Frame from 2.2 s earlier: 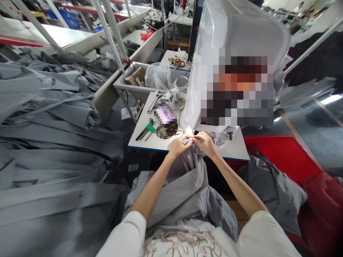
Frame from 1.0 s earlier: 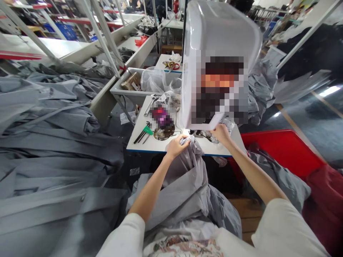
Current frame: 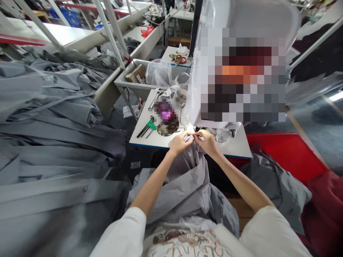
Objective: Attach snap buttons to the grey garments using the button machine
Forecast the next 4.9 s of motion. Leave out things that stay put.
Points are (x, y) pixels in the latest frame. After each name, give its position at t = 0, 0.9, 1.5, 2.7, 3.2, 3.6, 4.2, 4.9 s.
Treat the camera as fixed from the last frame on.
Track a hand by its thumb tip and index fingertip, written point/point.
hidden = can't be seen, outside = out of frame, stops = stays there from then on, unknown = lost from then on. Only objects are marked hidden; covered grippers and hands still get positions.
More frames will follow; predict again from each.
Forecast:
grey garment: (185, 186) (185, 189) (182, 190) (189, 178) (192, 164) (191, 175) (185, 174) (183, 180)
left hand: (192, 138)/(193, 135) (192, 139)/(192, 135) (194, 140)/(192, 136) (194, 139)/(192, 135) (193, 139)/(191, 135) (190, 137)/(190, 134) (187, 131)/(188, 131) (189, 143)/(185, 147)
right hand: (196, 135)/(194, 136) (199, 139)/(193, 137) (198, 134)/(200, 137) (198, 135)/(199, 137) (198, 136)/(199, 138) (199, 135)/(199, 138) (200, 134)/(200, 138) (199, 139)/(199, 145)

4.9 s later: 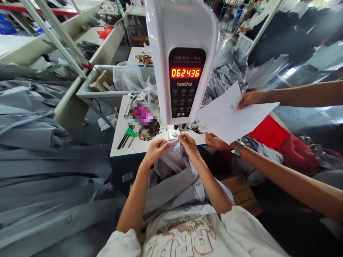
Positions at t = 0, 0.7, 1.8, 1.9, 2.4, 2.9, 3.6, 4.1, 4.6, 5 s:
grey garment: (171, 178) (169, 185) (168, 189) (169, 189) (159, 193) (164, 192) (165, 196) (167, 199) (179, 192) (184, 189)
left hand: (170, 142)/(168, 146) (169, 170)/(165, 152) (163, 172)/(167, 170) (162, 169)/(166, 168) (159, 178)/(164, 177) (164, 177)/(165, 179) (171, 172)/(167, 174) unknown
right hand: (179, 136)/(181, 142) (179, 147)/(179, 154) (181, 181)/(183, 185) (193, 176)/(191, 179) (172, 188)/(169, 165) (186, 188)/(188, 193) (178, 173)/(185, 179) (210, 179)/(204, 188) (212, 108)/(207, 106) (204, 118)/(201, 117)

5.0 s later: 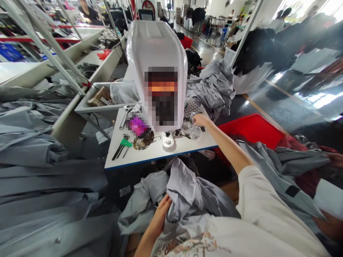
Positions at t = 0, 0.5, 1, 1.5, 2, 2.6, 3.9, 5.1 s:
grey garment: (180, 196) (178, 193) (172, 194) (169, 195) (160, 195) (169, 187) (171, 186) (175, 186)
left hand: (173, 196)/(175, 190) (171, 193)/(174, 186) (164, 190)/(166, 195) (157, 186)/(157, 194) (156, 166)/(155, 173) (161, 152)/(156, 160) (163, 145)/(161, 147) (168, 143)/(167, 141)
right hand: (196, 124)/(193, 123) (196, 115)/(195, 115) (170, 141)/(167, 140) (168, 143)/(166, 140) (161, 171)/(156, 171) (175, 145)/(175, 151) (170, 138)/(171, 139) (197, 131)/(195, 130)

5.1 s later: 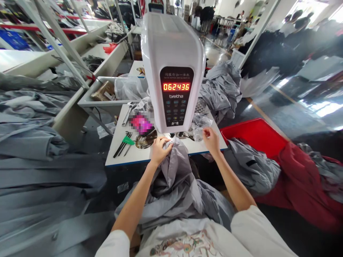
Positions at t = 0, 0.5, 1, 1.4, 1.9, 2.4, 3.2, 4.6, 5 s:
grey garment: (177, 189) (177, 187) (176, 188) (177, 189) (174, 189) (171, 190) (171, 191) (176, 167) (175, 170)
right hand: (202, 133)/(200, 132) (200, 138)/(196, 138) (199, 137)/(196, 136) (200, 136)/(197, 136) (176, 140)/(174, 140) (172, 140)/(171, 142) (175, 145)/(170, 141) (190, 129)/(188, 131) (189, 129)/(188, 131)

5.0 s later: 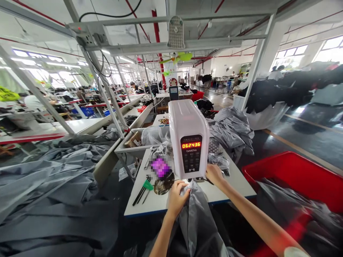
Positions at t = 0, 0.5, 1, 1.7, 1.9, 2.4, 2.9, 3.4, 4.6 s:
grey garment: (197, 227) (198, 233) outside outside outside outside outside outside outside
right hand: (206, 171)/(206, 173) (208, 172)/(205, 174) (207, 171)/(205, 171) (191, 186)/(190, 187) (192, 189)/(188, 187) (194, 193)/(187, 190) (194, 191)/(188, 190) (194, 193)/(187, 189) (194, 183)/(195, 184)

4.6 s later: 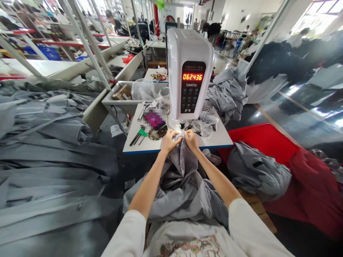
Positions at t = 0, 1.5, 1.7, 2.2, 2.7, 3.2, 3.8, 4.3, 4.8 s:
grey garment: (181, 189) (184, 180) (184, 178) (188, 179) (185, 180) (181, 169) (181, 177) (180, 179) (178, 177)
left hand: (181, 137)/(179, 134) (169, 134)/(167, 138) (164, 138)/(164, 141) (180, 146)/(177, 151) (176, 138)/(174, 143) (175, 136)/(174, 142) (175, 136)/(174, 142) (175, 136)/(174, 141) (175, 133)/(175, 140)

